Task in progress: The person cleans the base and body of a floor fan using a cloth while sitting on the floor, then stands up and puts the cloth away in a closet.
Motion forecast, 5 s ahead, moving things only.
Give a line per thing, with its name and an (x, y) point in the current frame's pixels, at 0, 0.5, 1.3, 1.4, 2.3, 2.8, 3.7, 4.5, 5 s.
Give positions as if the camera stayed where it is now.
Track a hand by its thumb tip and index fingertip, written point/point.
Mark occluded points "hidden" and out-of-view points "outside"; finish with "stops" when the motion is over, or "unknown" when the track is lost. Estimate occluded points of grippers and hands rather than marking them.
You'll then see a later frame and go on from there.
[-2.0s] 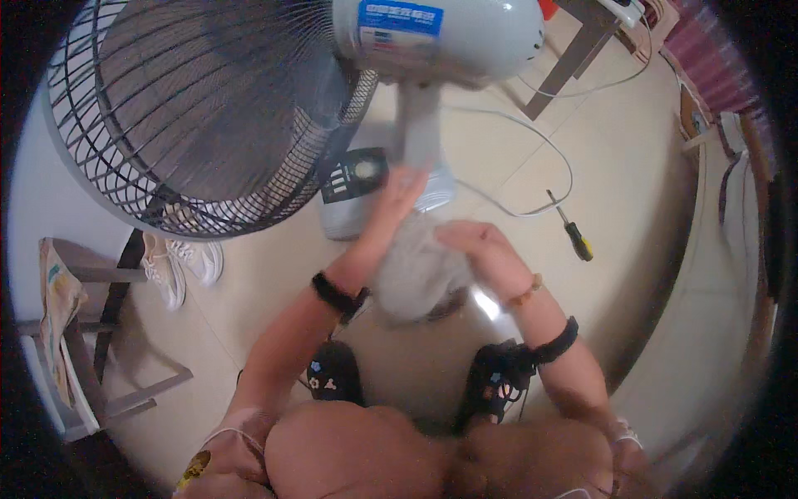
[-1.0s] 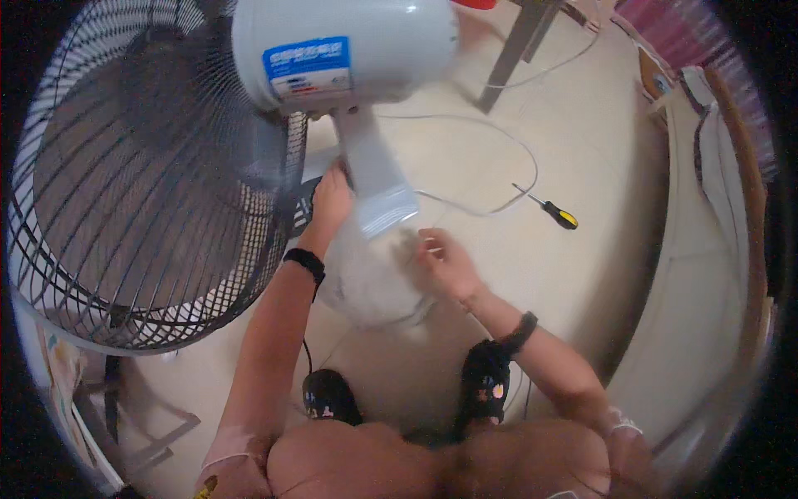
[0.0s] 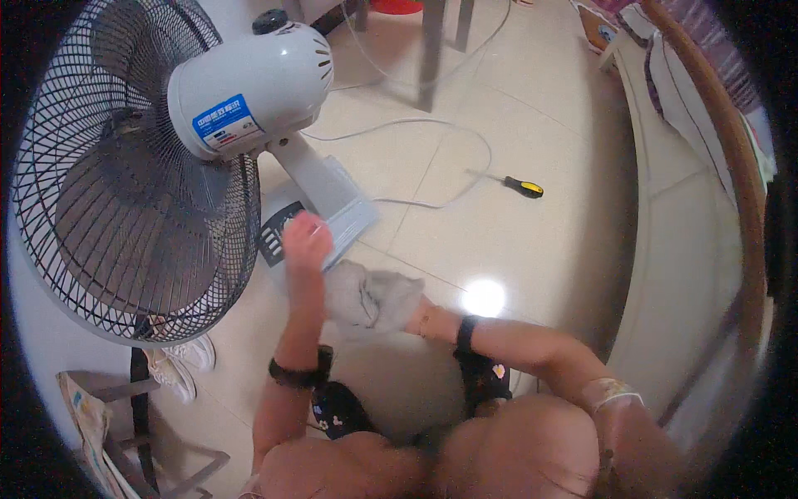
grey electric fan: (218, 162) (200, 160) (167, 136) (165, 137) (199, 137) stops
grey cleaning cloth: (372, 299) (412, 272) (412, 299) (412, 299) (424, 294) (384, 175) (443, 210) (376, 314) (326, 278)
left hand: (331, 238)/(325, 211) (305, 140)/(268, 139) (240, 97)/(221, 118) (242, 99)/(223, 119) (276, 179)/(266, 179) (356, 322)/(308, 270) (354, 319)/(308, 266) (311, 315)/(308, 302) (352, 317)/(337, 255)
right hand: (374, 314)/(369, 286) (444, 267)/(448, 255) (372, 180)/(374, 153) (364, 184)/(365, 155) (435, 307)/(400, 277) (349, 163)/(341, 144) (425, 221)/(429, 187) (496, 210)/(507, 172) (490, 241)/(509, 194)

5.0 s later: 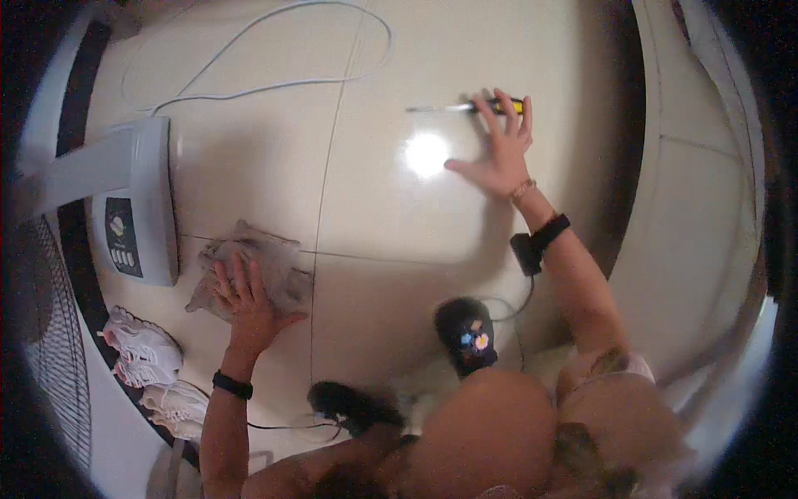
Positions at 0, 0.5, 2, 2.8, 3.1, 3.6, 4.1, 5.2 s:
grey cleaning cloth: (252, 272) (249, 263) outside outside outside hidden hidden hidden
yellow and black screwdriver: (480, 107) (478, 172) outside outside hidden hidden hidden hidden
left hand: (301, 307)/(251, 252) (260, 283)/(249, 242) outside outside outside unknown
right hand: (449, 166)/(473, 99) (480, 186)/(489, 170) outside outside unknown

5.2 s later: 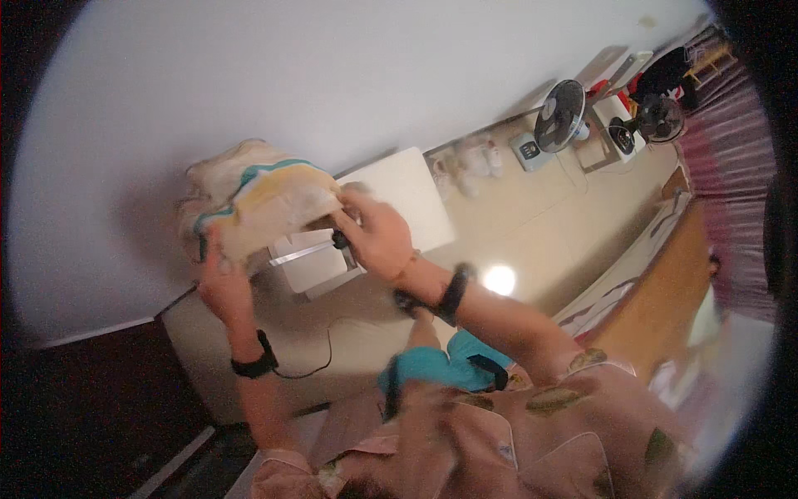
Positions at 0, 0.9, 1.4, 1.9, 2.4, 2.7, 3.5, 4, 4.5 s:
grey cleaning cloth: (231, 243) (356, 346) (412, 281) (477, 259) (545, 333) (566, 353) (522, 344) (501, 389) (472, 397)
yellow and black screwdriver: (327, 243) (415, 217) (418, 208) (418, 208) (418, 208) hidden hidden hidden hidden
beige towel with teal and yellow stripes: (256, 200) (319, 214) (319, 214) (319, 214) hidden hidden hidden hidden hidden
patterned bed sheet: hidden (602, 403) (602, 403) (602, 403) (602, 403) (602, 403) (602, 403) (602, 403) (579, 409)
left hand: (230, 245)/(214, 220) (349, 356)/(317, 365) (397, 298)/(380, 300) (482, 261)/(476, 256) (555, 357)/(552, 351) (587, 353)/(582, 337) (560, 307)/(561, 302) (597, 360)/(601, 356) (558, 383)/(562, 381)
right hand: (350, 223)/(339, 201) (418, 231)/(421, 228) (458, 219)/(458, 212) (499, 267)/(494, 270) (551, 337)/(541, 322) (570, 347)/(564, 340) (527, 367)/(527, 356) (501, 393)/(498, 395) (467, 408)/(466, 398)

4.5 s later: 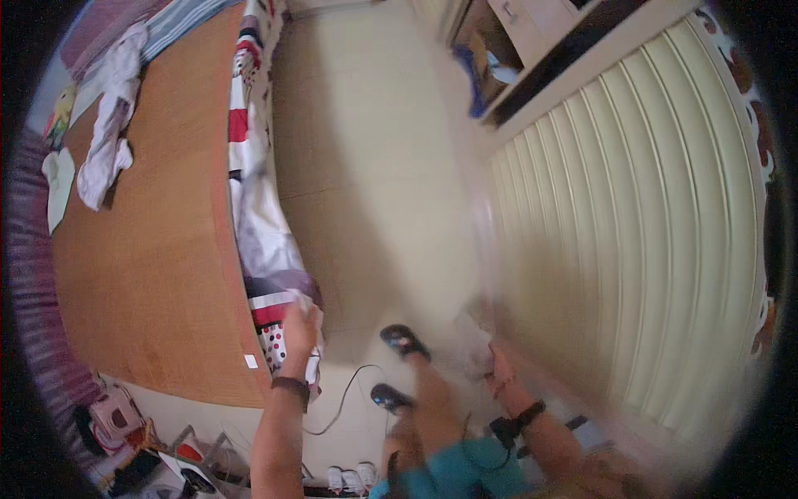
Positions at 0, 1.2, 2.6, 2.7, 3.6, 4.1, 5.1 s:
grey cleaning cloth: (474, 343) (423, 298) (328, 97) (338, 105) (369, 86) (347, 102) (333, 124)
patterned bed sheet: (268, 237) (258, 55) stops
left hand: (313, 308)/(300, 297) (265, 335)/(223, 306) (334, 99)/(318, 99) (347, 108)/(330, 108) (384, 84)/(364, 89) (363, 99)/(343, 106) (345, 118)/(328, 129)
right hand: (490, 338)/(478, 337) (443, 308)/(458, 302) outside/(460, 1) outside (490, 16)/(498, 29) (485, 48)/(488, 40) (513, 117)/(522, 112)

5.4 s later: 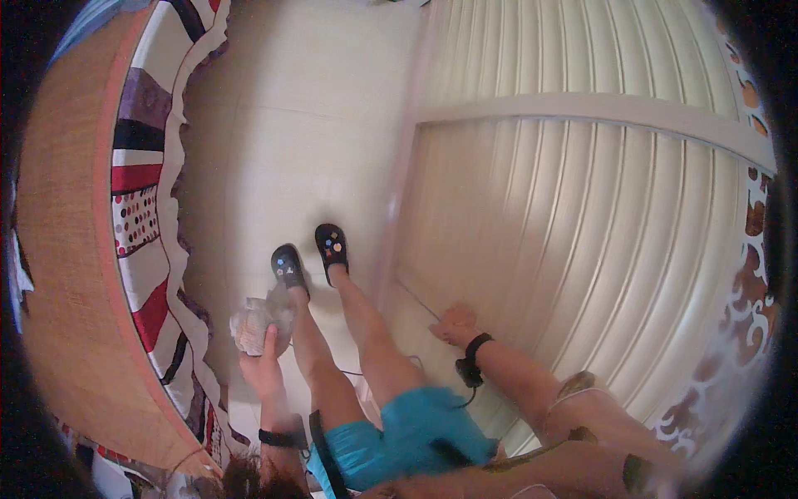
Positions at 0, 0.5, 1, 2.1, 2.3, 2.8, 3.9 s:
grey cleaning cloth: (261, 324) (307, 311) (309, 282) (301, 356) (243, 337) (267, 415) (317, 490)
cream ribbed sliding wardrobe door: (586, 249) (653, 473) stops
left hand: (270, 326)/(256, 324) (317, 319)/(308, 310) (288, 312)/(282, 312) (248, 475)/(238, 448) (238, 459)/(238, 436) (279, 492)/(271, 492) outside
right hand: (435, 324)/(451, 320) (334, 326)/(333, 286) (352, 308)/(355, 288) (365, 367)/(353, 356) (239, 411)/(239, 387) (228, 451)/(231, 438) outside

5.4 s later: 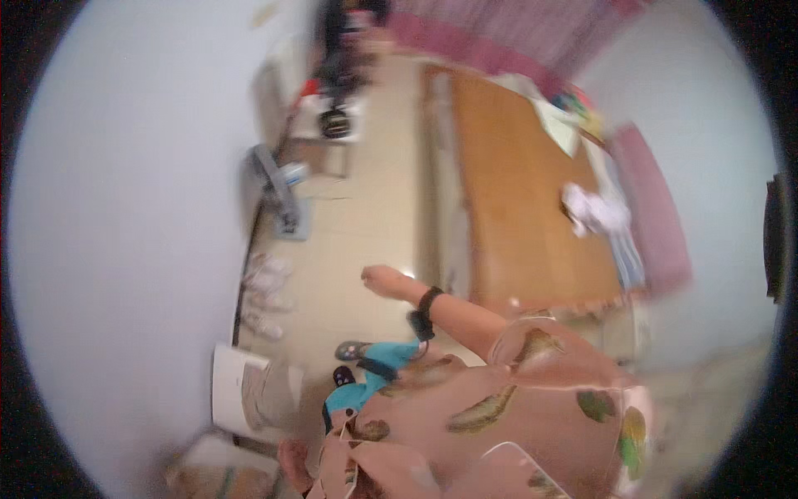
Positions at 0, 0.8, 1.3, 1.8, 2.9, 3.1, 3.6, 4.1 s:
left hand: (293, 422)/(291, 421) (340, 324)/(338, 330) (376, 326)/(373, 321) (431, 300)/(414, 313) (585, 303)/(580, 305) (590, 283)/(586, 284) (600, 339)/(587, 346) (569, 392)/(557, 400)
right hand: (383, 275)/(380, 269) (527, 414)/(526, 409) (543, 403)/(541, 400) (529, 426)/(524, 426) (575, 434)/(572, 435) (610, 403)/(606, 406) (634, 381)/(633, 379) (631, 366)/(628, 369)

